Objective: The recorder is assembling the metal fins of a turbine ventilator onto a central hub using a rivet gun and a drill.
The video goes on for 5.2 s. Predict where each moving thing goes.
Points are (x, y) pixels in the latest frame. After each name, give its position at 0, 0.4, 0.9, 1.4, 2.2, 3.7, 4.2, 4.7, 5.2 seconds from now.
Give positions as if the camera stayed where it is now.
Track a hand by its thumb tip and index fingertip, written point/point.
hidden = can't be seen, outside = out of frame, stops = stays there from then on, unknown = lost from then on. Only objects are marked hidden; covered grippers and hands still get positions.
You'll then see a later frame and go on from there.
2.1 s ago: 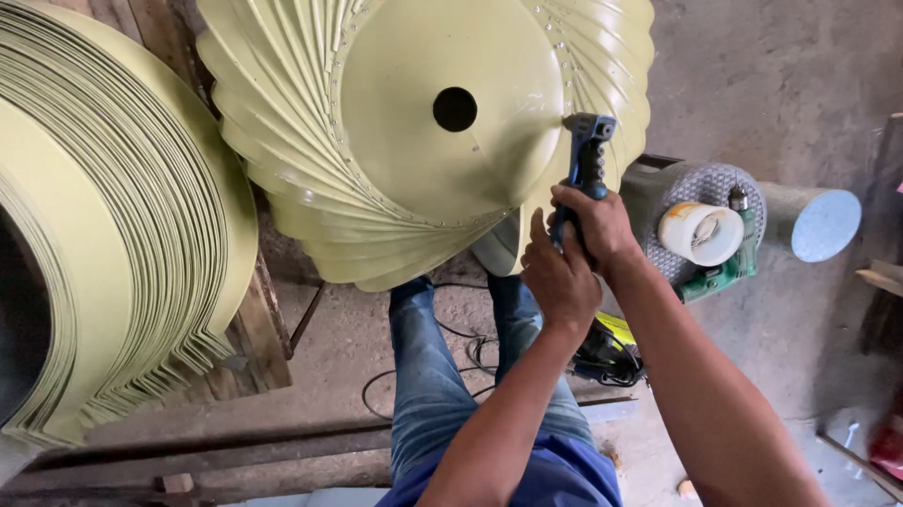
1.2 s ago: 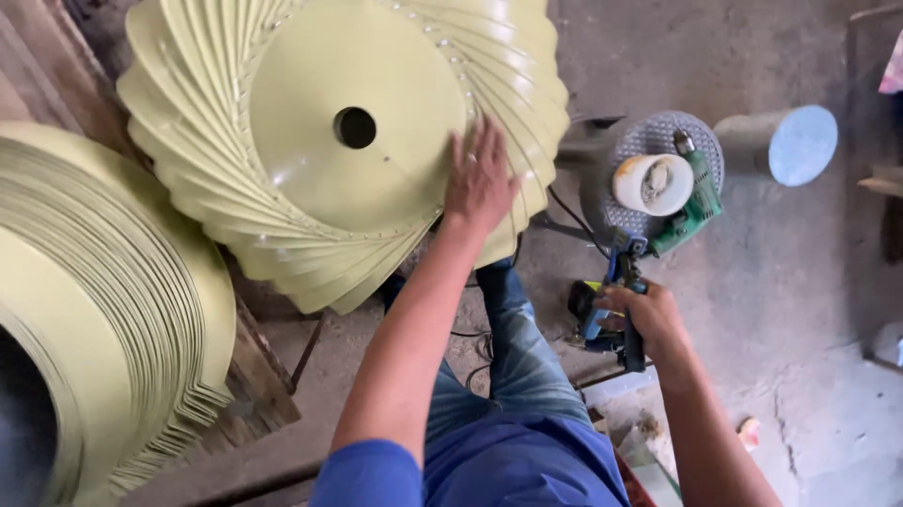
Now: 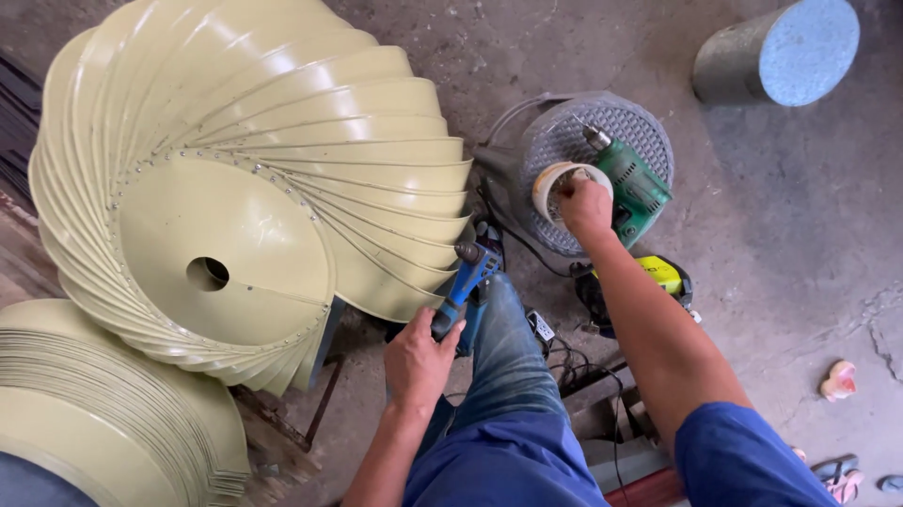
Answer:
blue hand rivet gun: (466, 282) (468, 292) (476, 357) (421, 369) (414, 353) (341, 382) (173, 414) (178, 390) (189, 392)
left hand: (461, 321)/(435, 319) (460, 334)/(433, 328) (471, 430)/(434, 410) (385, 430)/(357, 421) (349, 412)/(347, 407) outside (175, 444)/(174, 453) (178, 424)/(160, 422) (170, 449)/(128, 476)
right hand: (557, 194)/(565, 189) (594, 193)/(596, 192) (446, 332)/(432, 316) (522, 363)/(505, 350) (461, 417)/(461, 394) (351, 437)/(369, 403) (490, 376)/(499, 363) (508, 359)/(519, 351) (493, 352)/(506, 341)

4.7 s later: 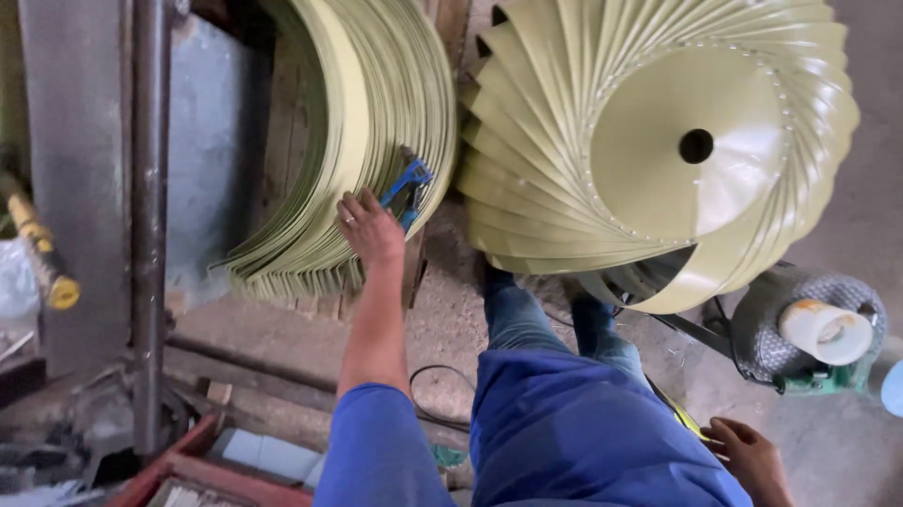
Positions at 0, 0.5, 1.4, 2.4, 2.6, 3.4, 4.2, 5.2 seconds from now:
curved yellow-green metal fin: hidden (345, 135) (678, 174) (817, 359) (810, 363) (754, 295) (744, 282) (746, 278)
left hand: (387, 214)/(371, 196) (355, 225)/(306, 210) (571, 342)/(564, 333) (705, 287)/(680, 281) (693, 239)/(684, 244) (695, 228)/(685, 232) (686, 227)/(672, 229) (691, 226)/(685, 229)
right hand: (719, 423)/(712, 423) (692, 405)/(694, 405) (856, 371)/(791, 349) (872, 370)/(830, 356) (858, 376)/(813, 360) (762, 313)/(771, 301) (740, 292)/(802, 265) (742, 289)/(800, 264)

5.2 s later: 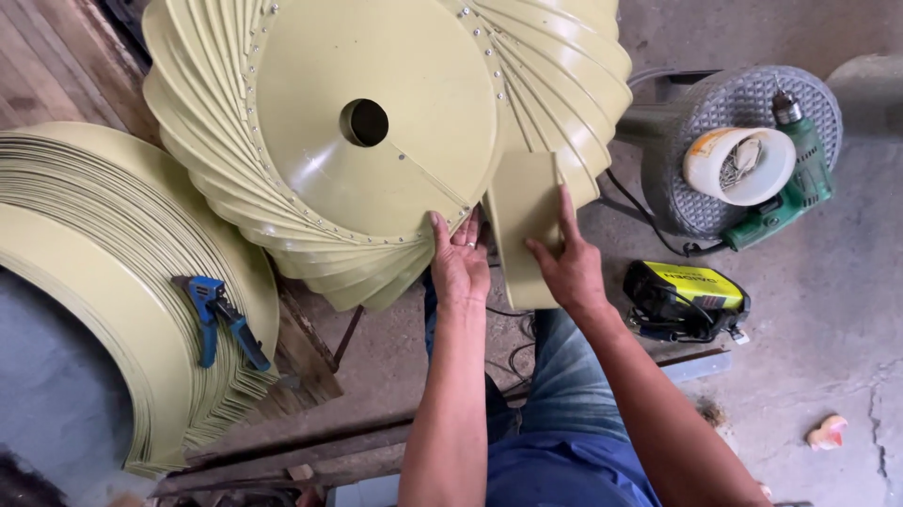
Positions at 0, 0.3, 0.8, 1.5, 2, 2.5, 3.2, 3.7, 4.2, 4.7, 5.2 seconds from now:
curved yellow-green metal fin: (528, 230) (507, 220) (503, 205) (500, 208) (496, 210) (494, 210) (535, 254) (527, 245) (503, 211) stops
left hand: (432, 216)/(455, 201) (430, 217)/(455, 202) (435, 219)/(450, 204) (427, 226)/(446, 207) (427, 225)/(447, 207) (426, 225)/(445, 208) (427, 235)/(445, 214) (426, 231)/(453, 212) (428, 230)/(448, 212) (432, 227)/(441, 210) (434, 225)/(442, 211)
right hand: (531, 243)/(574, 183) (507, 228)/(542, 161) (496, 212)/(530, 141) (490, 203)/(526, 134) (488, 204)/(524, 133) (489, 205)/(524, 138) (544, 287)/(577, 246) (540, 264)/(580, 213) (508, 221)/(539, 155) (500, 210)/(527, 140) (500, 210)/(526, 136)

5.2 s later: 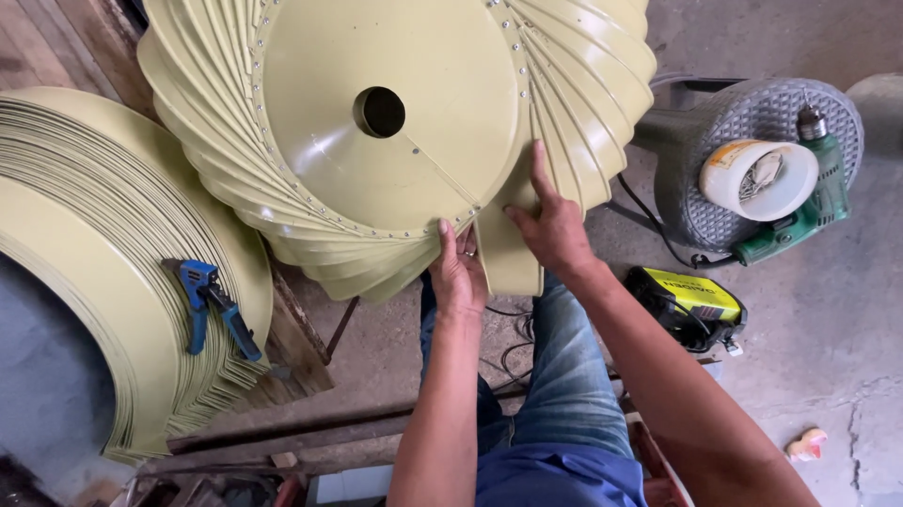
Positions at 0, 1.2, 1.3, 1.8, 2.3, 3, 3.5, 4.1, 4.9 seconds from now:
right hand: (511, 213)/(544, 137) (513, 216)/(540, 137) (514, 217)/(537, 140) (532, 227)/(585, 158) (559, 222)/(587, 197) (551, 222)/(577, 197) (551, 222)/(562, 212) (549, 227)/(574, 205) (518, 227)/(544, 195)

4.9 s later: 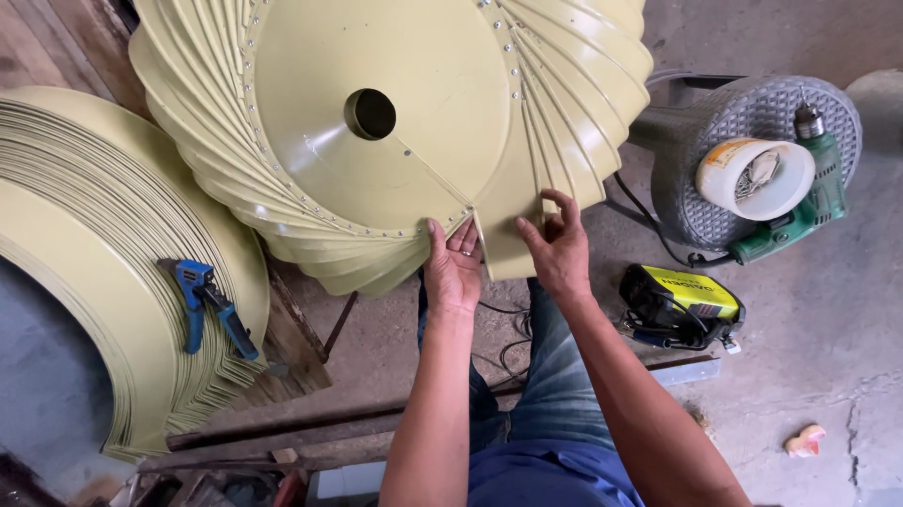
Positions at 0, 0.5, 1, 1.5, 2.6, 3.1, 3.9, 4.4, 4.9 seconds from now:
right hand: (517, 225)/(543, 193) (505, 219)/(541, 186) (498, 228)/(544, 166) (495, 231)/(542, 171) (505, 193)/(535, 125) (504, 192)/(535, 126) (514, 204)/(536, 144) (522, 221)/(556, 155) (557, 221)/(577, 192)

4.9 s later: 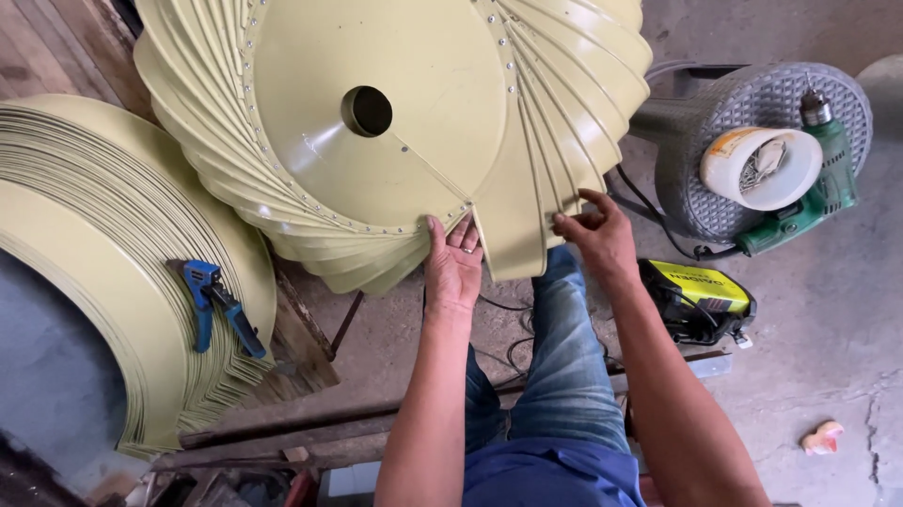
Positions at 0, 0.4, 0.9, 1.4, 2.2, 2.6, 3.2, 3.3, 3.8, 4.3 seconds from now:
right hand: (558, 218)/(579, 189) (568, 226)/(586, 204) (585, 250)/(596, 231) (491, 225)/(526, 212) (494, 225)/(522, 211) (496, 203)/(531, 146) (497, 201)/(531, 142) (496, 202)/(529, 142) (496, 205)/(529, 150) (505, 216)/(534, 155)

